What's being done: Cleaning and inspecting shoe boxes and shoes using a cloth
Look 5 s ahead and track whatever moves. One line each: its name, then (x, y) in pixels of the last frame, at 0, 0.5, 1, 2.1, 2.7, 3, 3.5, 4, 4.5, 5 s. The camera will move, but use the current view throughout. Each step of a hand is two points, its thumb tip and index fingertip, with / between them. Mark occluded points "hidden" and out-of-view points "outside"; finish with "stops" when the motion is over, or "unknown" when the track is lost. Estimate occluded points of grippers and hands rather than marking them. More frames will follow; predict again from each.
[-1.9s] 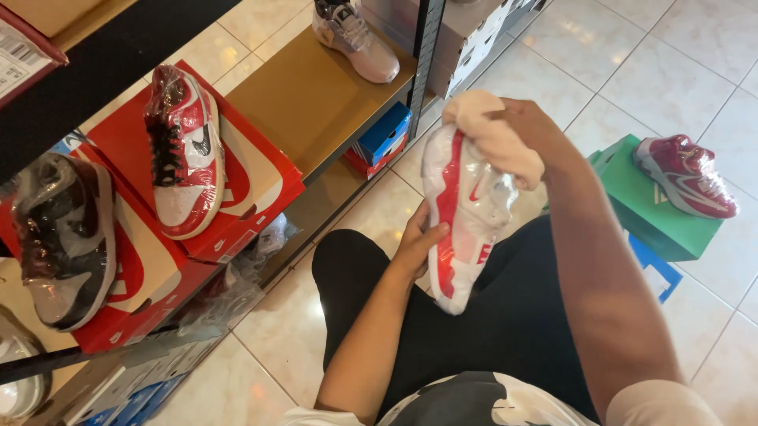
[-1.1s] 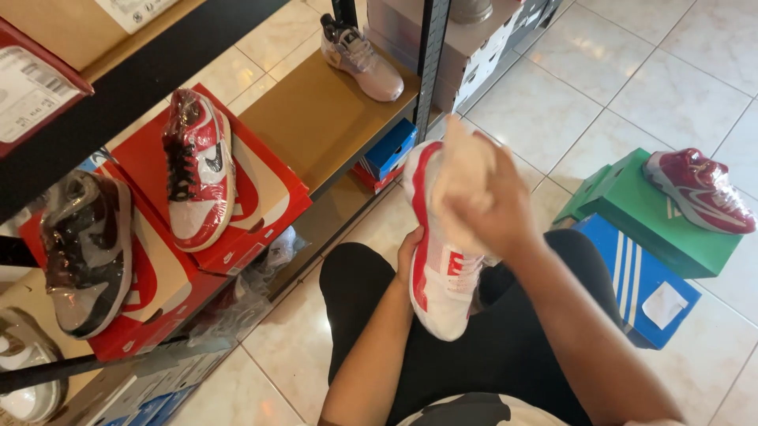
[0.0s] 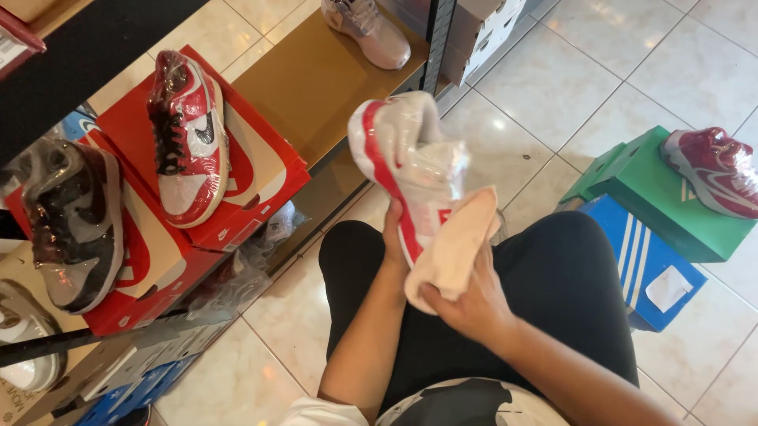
white sneaker with red swoosh: (410, 178) (407, 169) (463, 222) (445, 213) (341, 132) (249, 120) (241, 134) (215, 152) stops
beige cloth: (455, 248) (469, 230) (506, 216) (457, 210) (387, 211) (305, 196) (307, 201) (563, 150) (725, 229) outside
red sneaker with white laces: (713, 169) (713, 169) (713, 169) (713, 169) (713, 169) (713, 169) (713, 169) (713, 169) (713, 169) (748, 168)
left hand: (400, 202)/(415, 182) (425, 210)/(388, 178) (424, 194)/(447, 188) (414, 207)/(434, 178) (358, 177)/(285, 140) (273, 153)/(212, 110) (274, 149)/(214, 108) (571, 130)/(573, 113) (639, 155)/(624, 131) (704, 123)/(696, 130)
right hand: (424, 283)/(464, 226) (437, 270)/(471, 218) (449, 270)/(475, 222) (452, 224)/(461, 183) (379, 212)/(381, 186) (303, 196)/(303, 187) (308, 200)/(306, 178) (555, 152)/(577, 127) (747, 222)/(755, 219) outside

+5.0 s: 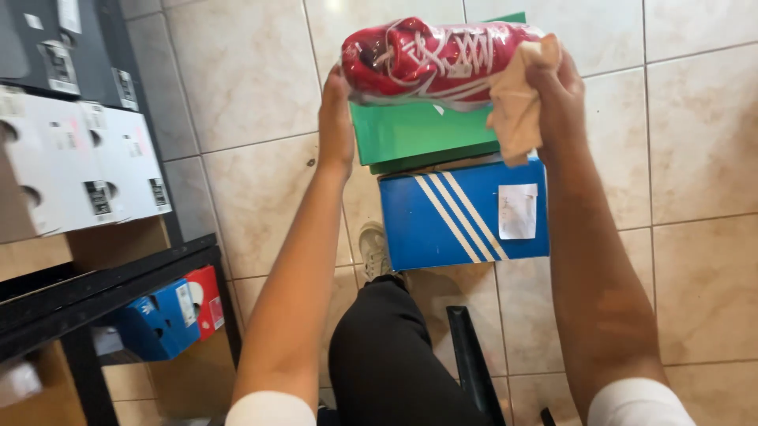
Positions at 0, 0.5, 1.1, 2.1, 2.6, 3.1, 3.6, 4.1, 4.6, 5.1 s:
beige cloth: (519, 97) outside outside outside outside outside outside outside outside outside
red sneaker with white laces: (436, 64) outside outside outside outside outside outside outside outside outside
left hand: (336, 81)/(348, 55) outside outside outside outside outside outside outside outside outside
right hand: (532, 71)/(540, 34) outside/(454, 400) outside outside outside outside outside outside outside outside

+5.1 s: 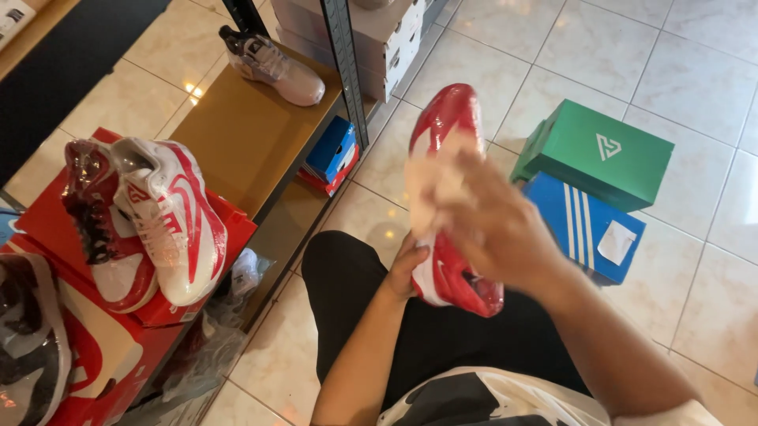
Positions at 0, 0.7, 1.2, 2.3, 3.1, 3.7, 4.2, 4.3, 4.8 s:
beige cloth: (436, 183) (474, 219) (501, 243) (462, 204) (415, 210) (528, 208) (477, 214) (475, 230) (545, 239)
red sneaker with white laces: (452, 199) (480, 196) (470, 187) (456, 170) (456, 167) (480, 227) (419, 220) (426, 223) (452, 273)
left hand: (430, 254)/(438, 211) (427, 230)/(435, 211) (373, 237)/(408, 218) (373, 217)/(412, 214) (433, 258)/(382, 218) (511, 307)/(525, 285) (379, 271)/(359, 238) (379, 272)/(367, 239) (389, 321)/(352, 240)
right hand: (447, 223)/(439, 199) (518, 192)/(478, 184) (499, 226)/(521, 182) (452, 222)/(450, 216) (435, 224)/(423, 205) (521, 170)/(513, 155) (500, 184)/(473, 177) (499, 187)/(468, 181) (548, 191)/(510, 226)

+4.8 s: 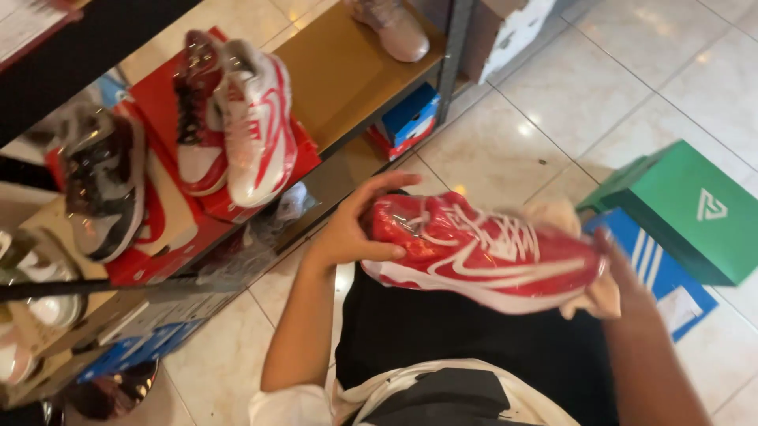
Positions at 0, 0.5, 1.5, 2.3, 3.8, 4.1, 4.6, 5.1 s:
beige cloth: (580, 266) (513, 230) (382, 101) (302, 224) (168, 194) (374, 175) (700, 240) outside
red sneaker with white laces: (480, 254) (445, 151) (309, 74) (200, 187) (146, 213) (103, 188) hidden hidden
green shoe box with white logo: (699, 208) (699, 208) (699, 208) (699, 208) (699, 208) (699, 208) (699, 208) (723, 197)
left hand: (409, 263)/(406, 180) (379, 174)/(366, 156) (312, 121)/(272, 103) (209, 242)/(185, 219) (149, 276)/(124, 286) (224, 264)/(201, 254) (539, 167)/(548, 154) (644, 180)/(612, 175)
right hand: (607, 223)/(552, 240) (521, 209)/(486, 199) (379, 108)/(367, 86) (284, 240)/(295, 200) (184, 227)/(157, 191) (376, 188)/(379, 147) (700, 236)/(721, 219) outside

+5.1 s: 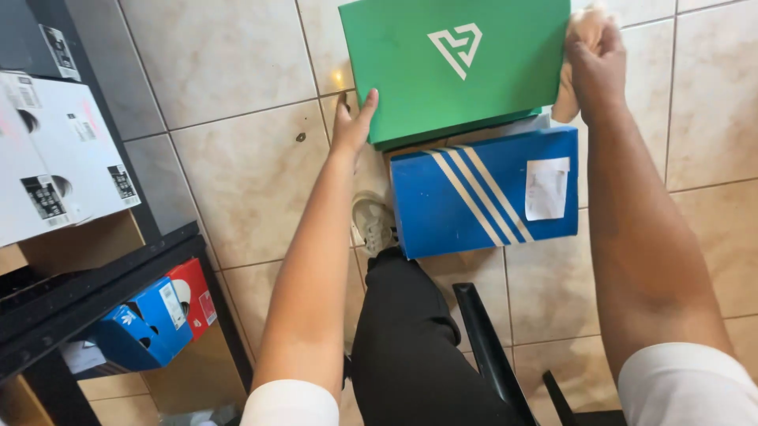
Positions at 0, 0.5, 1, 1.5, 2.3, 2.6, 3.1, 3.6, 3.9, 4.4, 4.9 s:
beige cloth: (577, 62) (616, 133) outside outside outside outside outside outside outside outside outside
green shoe box with white logo: (456, 59) (426, 74) outside outside outside outside outside outside outside outside outside
left hand: (375, 98)/(349, 97) (274, 179)/(269, 136) outside outside outside outside outside outside outside outside outside
right hand: (572, 41)/(586, 27) (597, 105)/(591, 90) outside outside outside outside outside outside outside outside outside

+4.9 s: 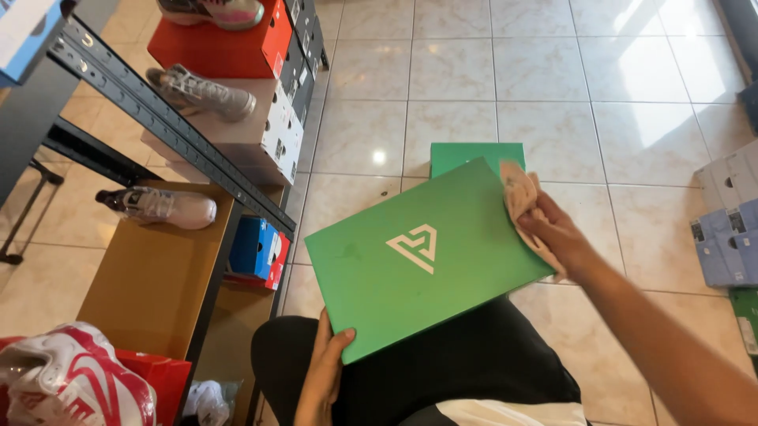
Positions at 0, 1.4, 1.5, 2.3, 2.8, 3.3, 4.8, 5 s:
beige cloth: (527, 213) (581, 243) (553, 255) (497, 275) (503, 230) (537, 239) (561, 231) (537, 219)
green shoe box with white logo: (420, 252) (444, 246) (438, 249) (426, 264) (440, 258) (442, 264) (450, 278) (437, 280)
left hand: (351, 336)/(341, 299) (453, 280)/(438, 233) (450, 277)/(437, 232) (410, 253)/(376, 210) (420, 251)/(373, 217) (430, 291)/(423, 256) (475, 327)/(477, 279) (475, 309)/(474, 264)
right hand: (523, 223)/(514, 194) (570, 280)/(570, 251) (548, 284)/(542, 267) (498, 304)/(492, 267) (502, 266)/(493, 238) (539, 268)/(539, 250) (560, 244)/(553, 231) (514, 248)/(521, 227)

